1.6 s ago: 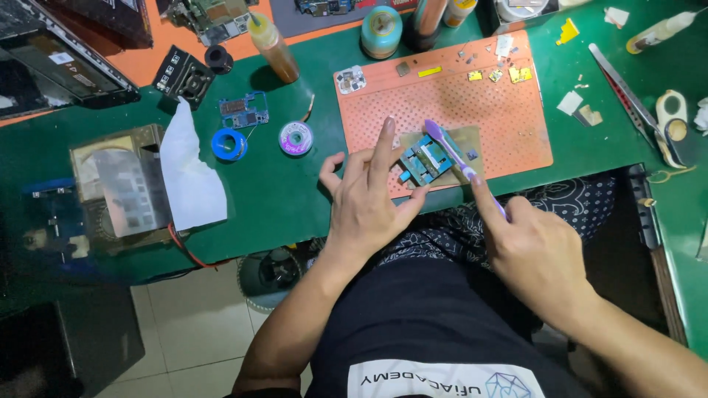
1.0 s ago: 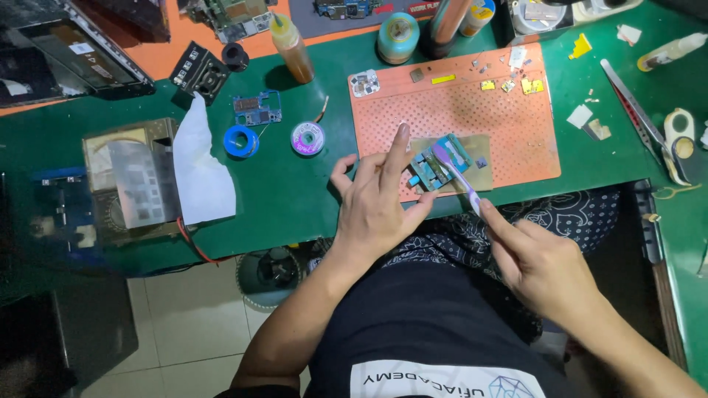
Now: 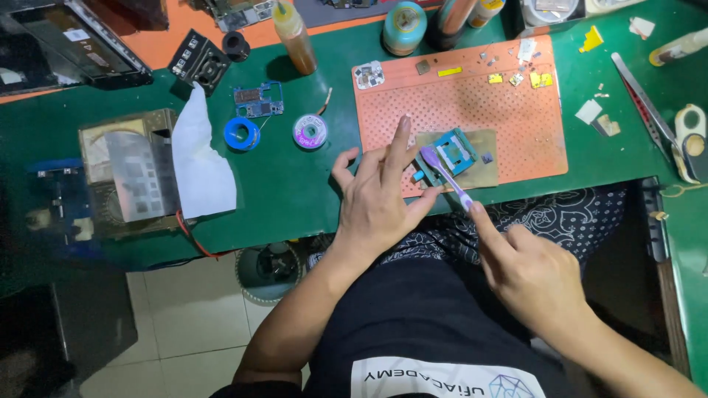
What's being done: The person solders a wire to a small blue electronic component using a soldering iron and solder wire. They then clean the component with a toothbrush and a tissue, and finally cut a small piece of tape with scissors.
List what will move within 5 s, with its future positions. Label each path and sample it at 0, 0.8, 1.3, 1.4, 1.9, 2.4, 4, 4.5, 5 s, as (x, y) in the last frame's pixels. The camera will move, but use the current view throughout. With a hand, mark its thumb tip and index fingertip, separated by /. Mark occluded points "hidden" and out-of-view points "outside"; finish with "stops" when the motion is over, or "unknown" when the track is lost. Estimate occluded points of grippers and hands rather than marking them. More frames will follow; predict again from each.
purple and white toothbrush: (464, 198) (472, 188) (499, 197) (498, 197) (482, 199) (492, 199) (664, 151) hidden hidden
white tissue: (201, 166) (201, 166) (201, 166) (201, 166) (201, 166) (201, 166) (201, 166) (196, 153) (318, 210)
left hand: (439, 190)/(405, 127) (439, 187)/(411, 125) (439, 189)/(406, 126) (436, 193)/(403, 130) (420, 180)/(417, 141) (425, 186)/(415, 147) (419, 182)/(408, 144) (243, 184)/(236, 156) (322, 255)/(335, 230)
right hand: (488, 245)/(476, 207) (504, 239)/(491, 199) (518, 243)/(510, 205) (523, 246)/(515, 208) (504, 254)/(493, 212) (510, 249)/(500, 209) (653, 197)/(671, 168) unknown

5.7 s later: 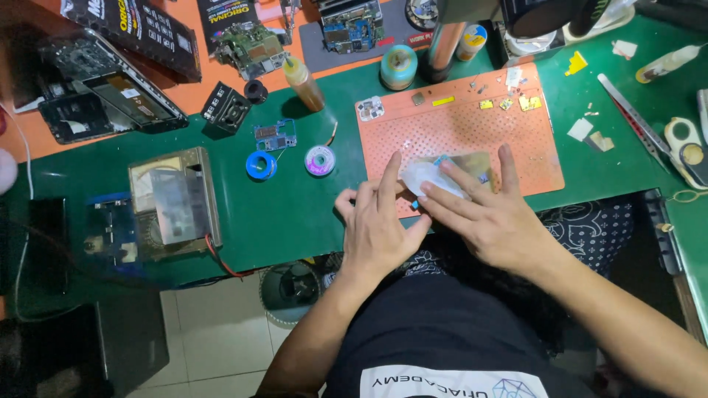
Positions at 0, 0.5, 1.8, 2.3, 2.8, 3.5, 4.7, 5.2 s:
blue circuit board holder clamp: (429, 181) (440, 183) (262, 203) stops
white tissue: (425, 177) (524, 159) (484, 181) (562, 152) (579, 173) (519, 146) outside outside
small dark square chip: (483, 178) (483, 178) hidden hidden hidden hidden (482, 136) (484, 128)
cream and black folding magnifier loupe: (688, 153) (688, 153) (688, 153) (688, 153) (688, 153) (688, 153) (688, 153) outside
left hand: (423, 210)/(397, 154) (445, 217)/(396, 153) (453, 224)/(446, 199) (558, 147)/(577, 123) (499, 178)/(490, 175) (502, 138)/(470, 131) (486, 137)/(459, 85) (484, 134)/(449, 76)
right hand: (461, 212)/(421, 194) (537, 187)/(523, 169) (510, 174)/(507, 163) (588, 132)/(577, 118) (586, 142)/(567, 142) (538, 136)/(537, 126) outside outside

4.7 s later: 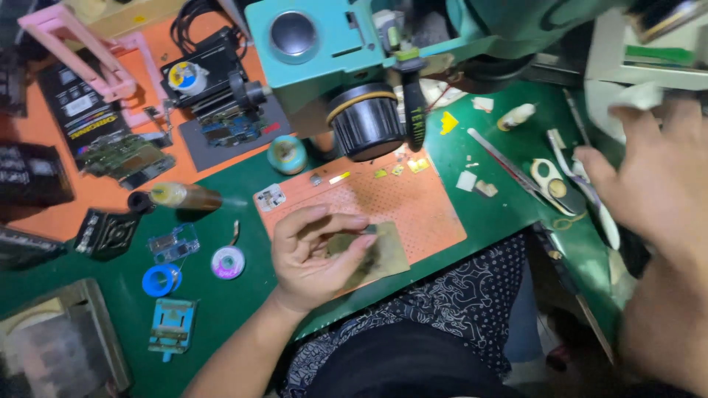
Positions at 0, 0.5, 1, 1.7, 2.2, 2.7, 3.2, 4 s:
white tissue: (637, 97) (591, 92) hidden hidden hidden hidden hidden hidden
small dark square chip: (371, 229) (360, 225) (360, 238) (373, 243) (365, 242) (368, 242) (373, 241) (366, 235)
cream and black folding magnifier loupe: (556, 188) (591, 171) (450, 261) (417, 276) stops
left hand: (368, 241)/(324, 209) (365, 240)/(314, 200) (362, 242)/(317, 193) (372, 252)/(334, 181) (375, 253)/(306, 188) (372, 254)/(302, 186) (374, 256)/(303, 188) (368, 248)/(298, 195)
right hand: (577, 156)/(612, 117) (573, 181)/(590, 186) (439, 285)/(446, 234) (401, 304)/(413, 250) (408, 298)/(428, 250) (404, 296)/(416, 245) (400, 296)/(385, 238) (402, 301)/(386, 231)

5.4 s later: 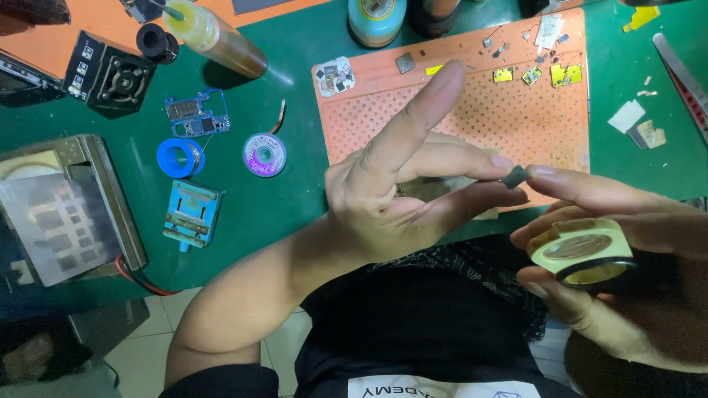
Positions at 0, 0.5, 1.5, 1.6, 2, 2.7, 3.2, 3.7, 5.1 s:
small dark square chip: (514, 177) (545, 185) (526, 190) (526, 190) (523, 190) (520, 183) (524, 187) (523, 188) (548, 195)
cream and black folding magnifier loupe: (586, 259) (660, 166) (615, 175) (611, 171) (616, 172) (615, 164) (614, 166) (614, 168) (653, 169)
left hand: (511, 198)/(443, 78) (533, 199)/(491, 113) (525, 197)/(474, 52) (524, 197)/(477, 55) (519, 196)/(477, 59) (529, 192)/(481, 68) (527, 199)/(488, 67) (526, 201)/(489, 70) (534, 211)/(541, 177)
right hand: (525, 279)/(536, 173) (574, 197)/(607, 166) (534, 196)/(574, 171) (534, 195)/(572, 170) (531, 193)/(575, 173) (532, 189)/(569, 170) (532, 190)/(571, 171) (530, 191)/(572, 172) (572, 194)/(596, 164)

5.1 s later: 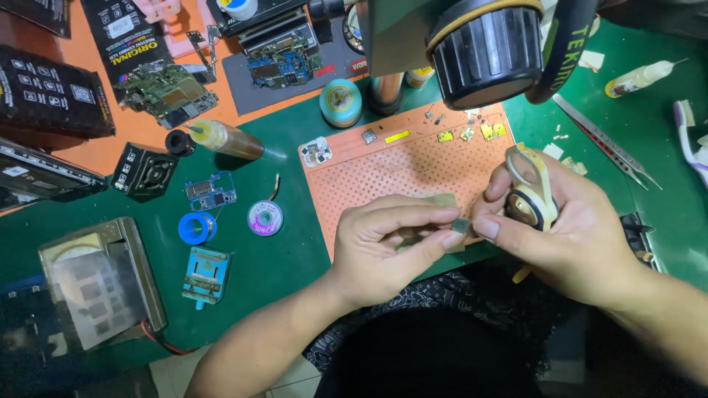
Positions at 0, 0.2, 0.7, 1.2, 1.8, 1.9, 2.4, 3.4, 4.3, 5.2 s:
small dark square chip: (460, 226) (451, 221) (435, 222) (485, 210) (551, 204) (535, 211) (548, 213) (541, 200) (539, 194) (530, 193)
cream and black folding magnifier loupe: (530, 199) (539, 209) (538, 239) (659, 243) (625, 283) (613, 291) (642, 293) (634, 287) (631, 290) (628, 294)
left hand: (456, 238)/(451, 214) (446, 241)/(445, 212) (428, 235)/(438, 210) (486, 240)/(484, 206) (576, 214)/(558, 182) (565, 216)/(554, 180) (572, 223)/(569, 184) (561, 217)/(561, 178) (559, 213)/(561, 165) (560, 215)/(560, 162)
right hand: (483, 223)/(496, 200) (542, 237)/(525, 189) (565, 267)/(514, 213) outside/(594, 206) (549, 337)/(637, 232) (554, 349)/(616, 233) (562, 348)/(636, 232) (551, 332)/(581, 208) (565, 349)/(638, 238) (559, 348)/(649, 239)

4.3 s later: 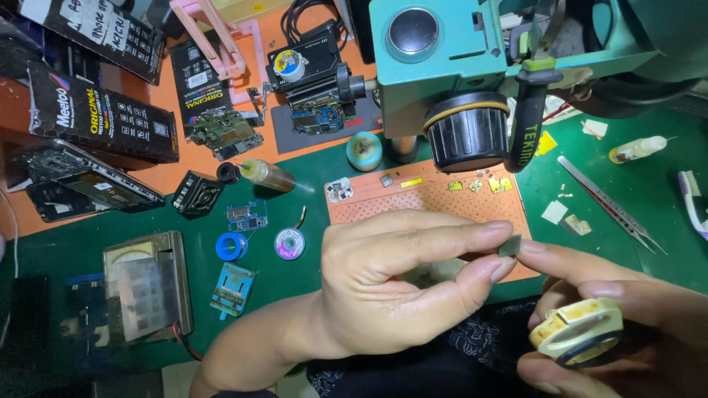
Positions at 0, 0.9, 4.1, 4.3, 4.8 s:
small dark square chip: (510, 245) (502, 244) (420, 275) stops
left hand: (503, 261)/(495, 227) (506, 262)/(497, 224) (286, 297)/(263, 282) (243, 309)/(195, 295) (248, 303)/(193, 293)

